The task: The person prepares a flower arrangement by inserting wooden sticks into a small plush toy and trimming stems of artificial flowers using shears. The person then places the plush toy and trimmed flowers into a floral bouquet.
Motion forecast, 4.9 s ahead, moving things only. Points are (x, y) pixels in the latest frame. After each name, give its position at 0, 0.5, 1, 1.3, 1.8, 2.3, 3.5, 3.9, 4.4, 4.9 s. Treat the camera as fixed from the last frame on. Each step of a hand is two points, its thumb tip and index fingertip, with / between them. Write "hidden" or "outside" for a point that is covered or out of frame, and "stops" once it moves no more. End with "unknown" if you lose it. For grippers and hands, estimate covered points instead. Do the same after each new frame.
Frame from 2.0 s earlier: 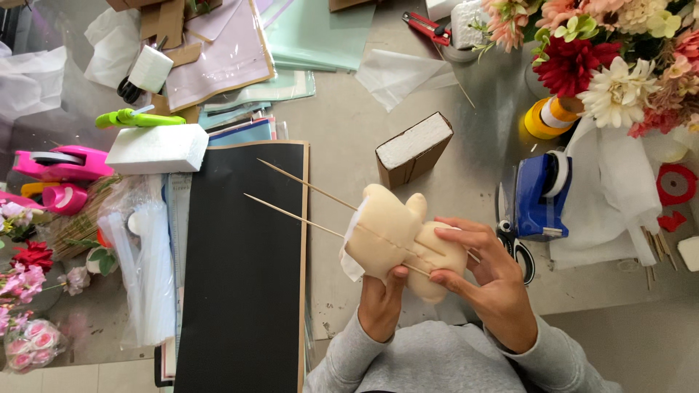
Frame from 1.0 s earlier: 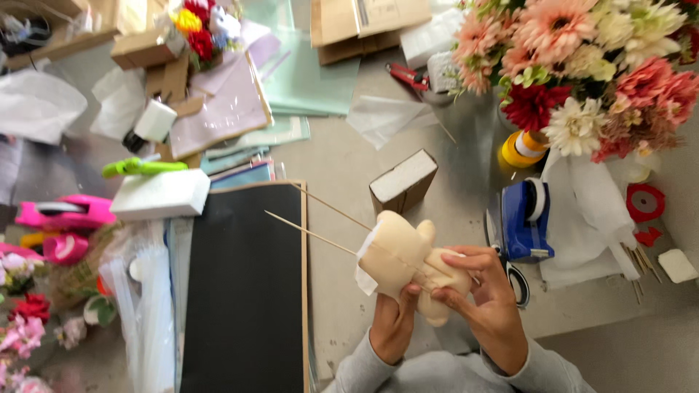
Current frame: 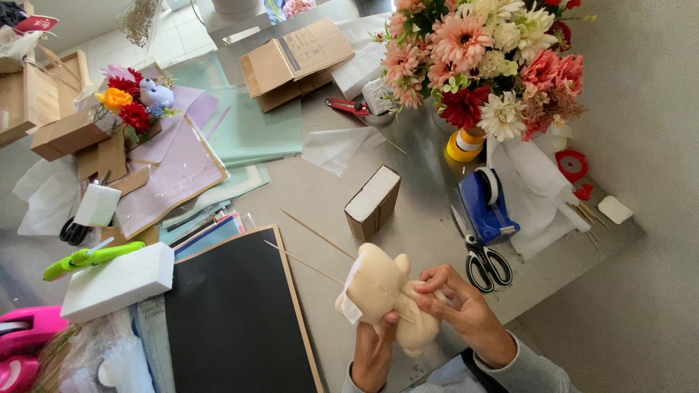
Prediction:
beige plush bear on wooden sticks: (391, 297) (396, 316) (452, 267) (449, 251) (457, 252) (455, 267) (447, 230) (428, 238) (410, 227) (384, 235)
left hand: (392, 317)/(393, 290) (373, 315)/(399, 317) (357, 308)/(400, 292) (465, 291)/(417, 248) (469, 279)/(435, 242) (448, 284)/(421, 256) (455, 313)/(399, 227) (431, 284)/(434, 289) (429, 279)/(422, 283) (403, 284)/(385, 269)
right hand: (424, 306)/(424, 301) (459, 275)/(447, 249) (462, 279)/(446, 236) (470, 274)/(451, 226) (474, 288)/(453, 222) (473, 288)/(461, 236) (465, 254)/(457, 206) (451, 253)/(444, 212) (470, 254)/(433, 194) (503, 194)/(461, 169)

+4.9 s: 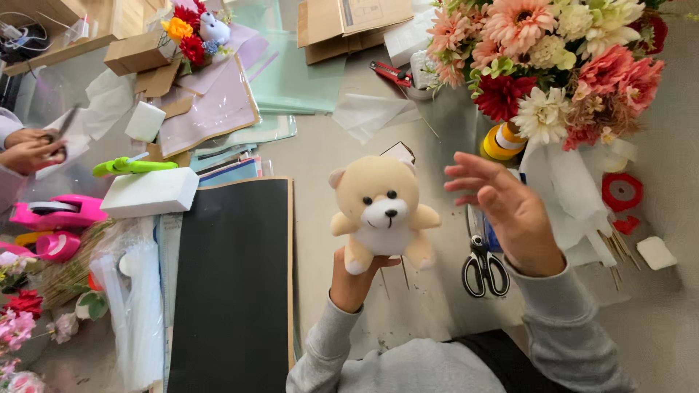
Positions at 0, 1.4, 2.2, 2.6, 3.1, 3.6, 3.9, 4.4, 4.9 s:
beige plush bear on wooden sticks: (381, 211) (386, 232) (450, 223) (456, 235) (470, 217) (440, 199) (389, 193) (261, 197) (313, 124)
cardboard-wrapped foam block: (400, 152) (400, 152) (400, 152) (400, 152) (400, 152) (400, 152) (386, 171) (370, 194) (376, 221)
left hand: (385, 262)/(373, 244) (321, 213)/(334, 213) (437, 275)/(417, 255) (441, 256)/(439, 252) (296, 341)/(300, 332) (426, 310)/(364, 233) (385, 228)/(361, 200) (269, 230)/(249, 211) (310, 168)/(293, 138)
right hand: (487, 195)/(460, 159) (423, 193)/(422, 190) (492, 174)/(485, 182) (490, 184)/(481, 191) (510, 161)/(504, 171) (471, 142)/(473, 150) (450, 125)/(429, 126) (388, 208)/(384, 171) (392, 243)/(384, 180)

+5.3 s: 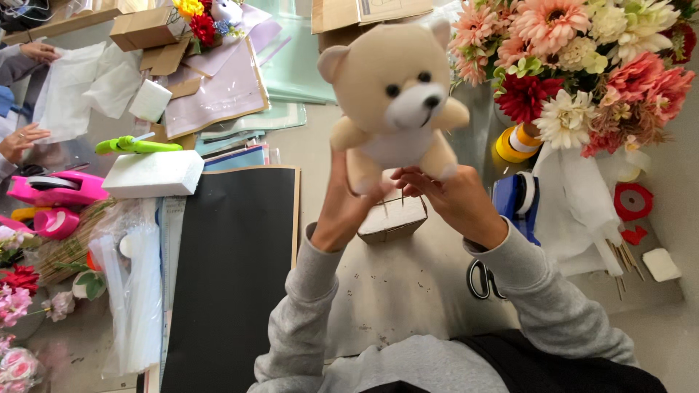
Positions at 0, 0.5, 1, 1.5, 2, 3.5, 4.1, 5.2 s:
beige plush bear on wooden sticks: (393, 106) (377, 102) (384, 130) (372, 119) (374, 121) (372, 125) (374, 129) (372, 142)
left hand: (399, 190)/(361, 129) (384, 192)/(382, 186) (366, 198)/(366, 191) (362, 196)/(363, 190) (361, 198)/(361, 192) (361, 197)/(362, 190) (361, 198)/(365, 192) (362, 202)/(366, 199)
right hand: (406, 180)/(402, 180) (406, 176)/(404, 173) (410, 188)/(412, 183) (402, 183)/(398, 181) (401, 181)/(397, 179) (400, 183)/(399, 181) (407, 185)/(404, 184) (403, 190)/(407, 195)

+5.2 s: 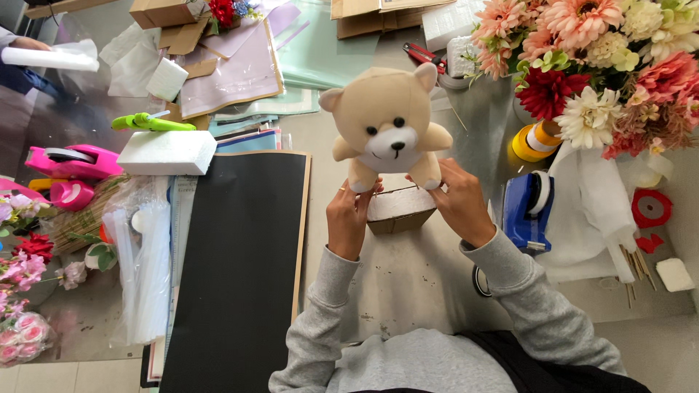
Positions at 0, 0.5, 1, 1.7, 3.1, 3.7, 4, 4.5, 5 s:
beige plush bear on wooden sticks: (387, 129) (391, 130) (394, 131) (416, 135) (385, 159) (391, 156) (392, 156) (397, 159) (395, 152)
left hand: (373, 189)/(377, 186) (376, 195)/(379, 190) (376, 195)/(379, 190) (378, 197)/(374, 195) (380, 212)/(378, 211) (379, 207)/(375, 201) (381, 205)/(378, 202) (392, 214)/(373, 203) (400, 239)/(382, 200)
right hand: (416, 179)/(420, 184) (414, 185)/(425, 191) (427, 182)/(427, 183) (426, 185)/(424, 179) (424, 191)/(423, 186) (427, 194)/(425, 187) (426, 189)/(423, 184) (430, 198)/(430, 191) (429, 213)/(427, 195)

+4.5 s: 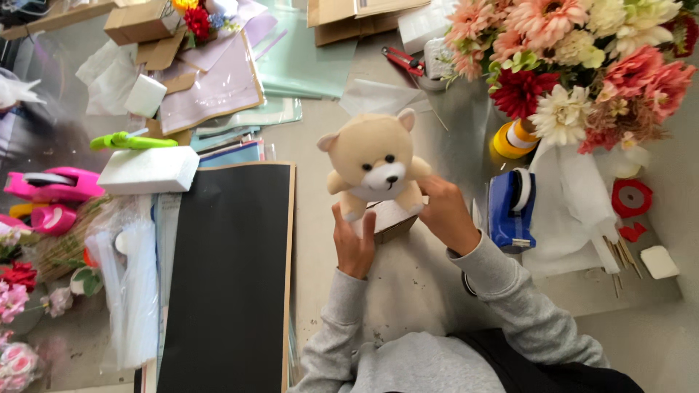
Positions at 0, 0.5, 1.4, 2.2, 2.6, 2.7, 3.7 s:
beige plush bear on wooden sticks: (375, 164) (373, 156) (373, 164) (376, 162) (370, 158) (369, 160) (372, 142)
cardboard-wrapped foam block: (391, 222) (377, 222) (375, 224) (372, 228) (371, 227) (371, 227) (391, 261)
left hand: (372, 219)/(354, 208) (383, 243)/(363, 205) (374, 245)/(357, 208) (368, 243)/(358, 213) (373, 246)/(357, 203) (373, 246)/(356, 202) (373, 256)/(361, 217)
right hand: (409, 201)/(409, 193) (408, 216)/(406, 198) (379, 200)/(374, 115) (392, 193)/(373, 122) (383, 201)/(371, 109) (382, 207)/(373, 101) (398, 252)/(402, 218)

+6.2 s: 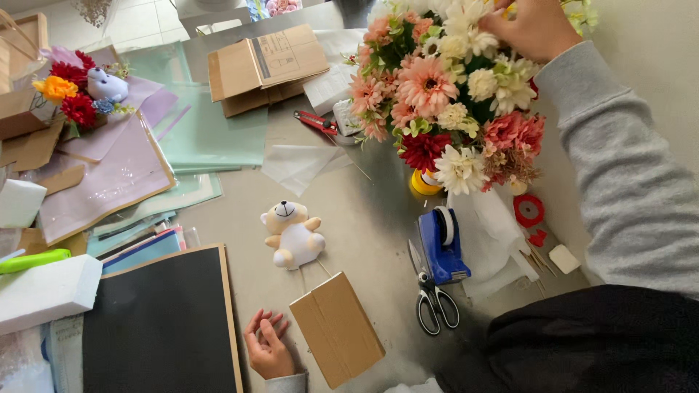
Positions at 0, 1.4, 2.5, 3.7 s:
cream-white artificial flower bunch: (472, 76) (476, 77) (497, 76) (532, 63)
left hand: (262, 327)/(261, 317) (454, 140)/(447, 104) (452, 171)/(442, 137) (528, 183)/(509, 147)
right hand: (476, 28)/(498, 9) (471, 132)/(484, 34) (531, 3)/outside unknown

